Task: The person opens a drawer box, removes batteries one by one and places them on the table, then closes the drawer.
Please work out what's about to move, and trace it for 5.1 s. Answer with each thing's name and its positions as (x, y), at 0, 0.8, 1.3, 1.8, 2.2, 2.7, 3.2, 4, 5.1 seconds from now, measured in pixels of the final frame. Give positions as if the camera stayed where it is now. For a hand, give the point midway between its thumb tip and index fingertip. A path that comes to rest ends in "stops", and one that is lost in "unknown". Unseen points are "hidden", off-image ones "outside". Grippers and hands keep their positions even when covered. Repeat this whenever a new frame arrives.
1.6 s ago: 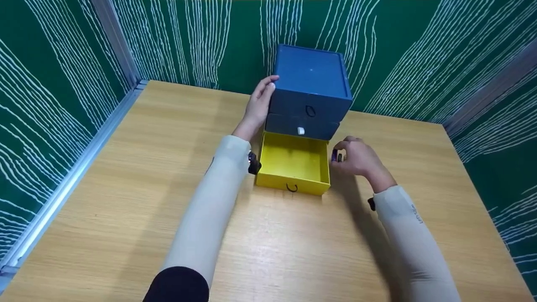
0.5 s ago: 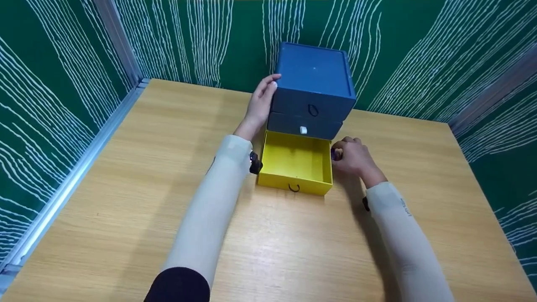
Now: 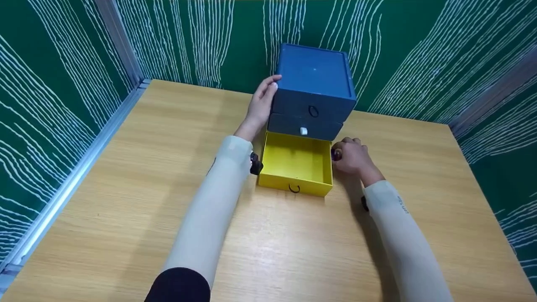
right hand: (341, 154) (342, 154) (345, 150) (347, 150) (346, 153) (340, 160) (319, 178) (304, 191) (303, 189)

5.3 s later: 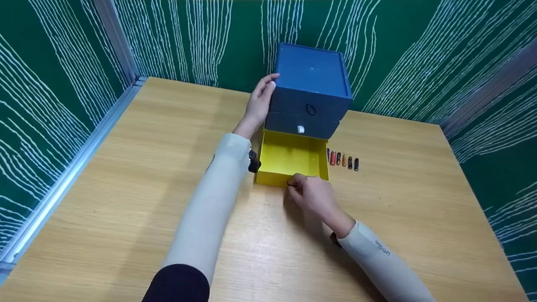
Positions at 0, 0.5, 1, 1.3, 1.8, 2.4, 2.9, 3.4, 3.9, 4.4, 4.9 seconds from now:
yellow drawer with black loop handle: (292, 161) (293, 160) (293, 158) (293, 156) (292, 155) (293, 155) (293, 152) (292, 149) (289, 147) stops
right hand: (300, 185) (301, 181) (301, 178) (300, 175) (302, 175) (303, 172) (305, 167) (304, 162) (304, 156) (305, 151) (305, 148)

